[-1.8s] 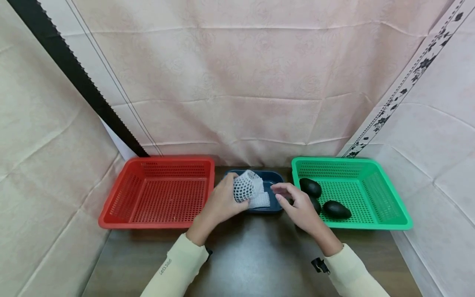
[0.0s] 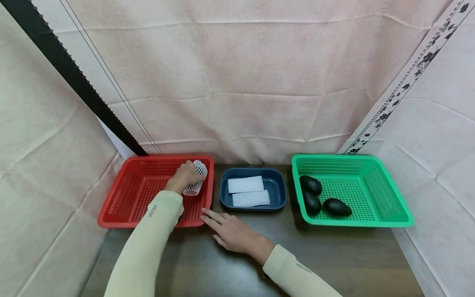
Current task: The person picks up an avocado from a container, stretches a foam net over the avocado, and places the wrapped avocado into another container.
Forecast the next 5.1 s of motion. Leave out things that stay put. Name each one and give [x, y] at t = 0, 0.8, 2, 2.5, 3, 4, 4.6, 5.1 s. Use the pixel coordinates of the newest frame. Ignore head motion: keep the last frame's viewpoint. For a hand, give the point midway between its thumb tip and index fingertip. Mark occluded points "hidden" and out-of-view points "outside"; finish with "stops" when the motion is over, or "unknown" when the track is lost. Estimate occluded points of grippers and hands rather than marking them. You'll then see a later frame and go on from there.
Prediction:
left hand: [195, 170] [197, 177] [198, 166] [211, 171] [228, 188] [244, 206] [241, 209] [242, 210]
right hand: [205, 227] [205, 229] [210, 227] [246, 215] [281, 199] [321, 189] [324, 197] [328, 202]

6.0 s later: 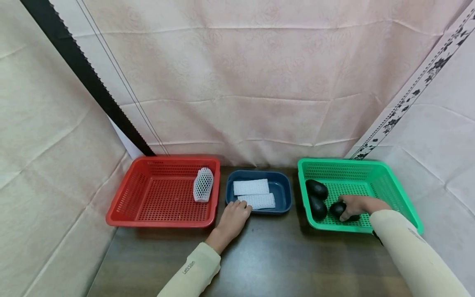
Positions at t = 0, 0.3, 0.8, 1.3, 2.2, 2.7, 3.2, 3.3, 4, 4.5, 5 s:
dark avocado: [343, 211] [342, 205] [338, 196] [329, 195] [305, 207] [289, 219] [276, 234] stops
right hand: [337, 210] [338, 204] [332, 197] [323, 194] [298, 203] [283, 216] [272, 231] stops

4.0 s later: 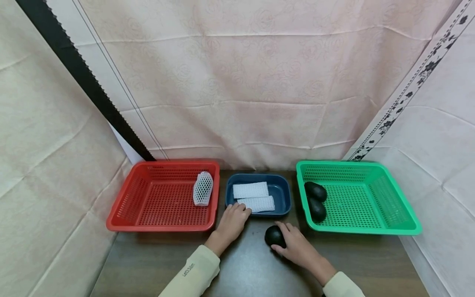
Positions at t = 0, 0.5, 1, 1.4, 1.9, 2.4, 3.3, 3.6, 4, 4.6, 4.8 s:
white foam net sleeve: [250, 190] [250, 190] [250, 190] [250, 190] [250, 190] [250, 190] [257, 189] [257, 189] [256, 187] [256, 179] [258, 179]
left hand: [247, 214] [247, 214] [247, 214] [247, 214] [247, 214] [251, 205] [252, 190] [251, 189] [250, 189] [250, 181] [251, 179]
right hand: [272, 234] [272, 234] [273, 235] [275, 234] [271, 217] [268, 209] [266, 206] [268, 206] [269, 207] [273, 200] [276, 195]

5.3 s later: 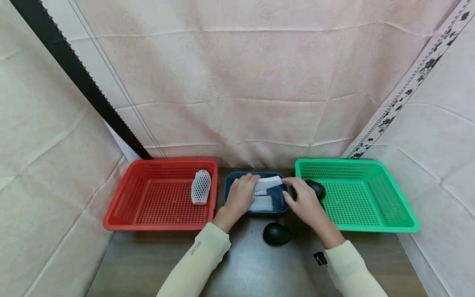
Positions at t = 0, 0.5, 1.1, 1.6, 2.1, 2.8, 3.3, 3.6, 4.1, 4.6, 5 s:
white foam net sleeve: [265, 183] [270, 193] [271, 195] [270, 198] [268, 200] [262, 202] [268, 207] [270, 210] [261, 207] [264, 210] [263, 205]
left hand: [257, 181] [262, 189] [265, 191] [265, 192] [262, 190] [254, 186] [266, 202] [266, 201] [254, 192] [258, 195] [263, 201]
right hand: [281, 186] [281, 188] [279, 192] [275, 195] [272, 197] [273, 209] [273, 203] [273, 206] [273, 213] [274, 211] [272, 206]

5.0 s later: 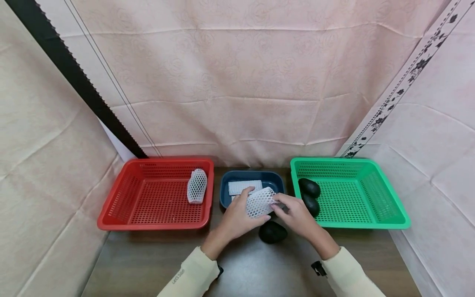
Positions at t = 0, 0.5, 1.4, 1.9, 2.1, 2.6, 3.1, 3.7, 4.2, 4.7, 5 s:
dark avocado: [272, 232] [272, 232] [272, 232] [272, 232] [272, 232] [273, 232] [272, 230] [277, 206] [279, 188] [273, 189] [269, 193]
white foam net sleeve: [259, 203] [260, 202] [248, 195] [246, 195] [245, 196] [243, 196] [243, 197] [244, 197] [244, 197] [249, 197] [252, 198]
left hand: [259, 199] [257, 202] [243, 197] [240, 196] [239, 197] [238, 197] [238, 198] [239, 198] [241, 198] [245, 197] [248, 199]
right hand: [268, 205] [265, 203] [267, 226] [268, 232] [270, 232] [273, 231] [272, 229] [279, 207] [283, 189] [276, 190] [272, 194]

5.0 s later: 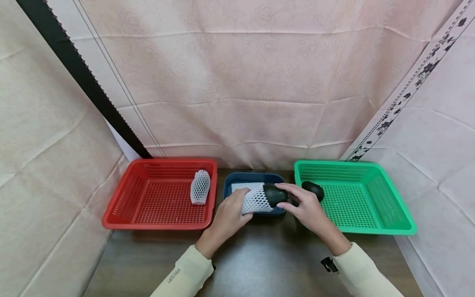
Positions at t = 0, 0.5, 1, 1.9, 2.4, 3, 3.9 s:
dark avocado: [272, 196] [268, 201] [264, 210] [267, 209] [268, 205] [262, 207] [225, 195]
white foam net sleeve: [255, 200] [259, 202] [264, 210] [265, 208] [266, 204] [262, 207] [228, 194]
left hand: [251, 201] [255, 202] [263, 210] [258, 204] [257, 202] [261, 206] [228, 194]
right hand: [275, 196] [271, 201] [270, 208] [275, 207] [278, 204] [270, 205] [253, 207]

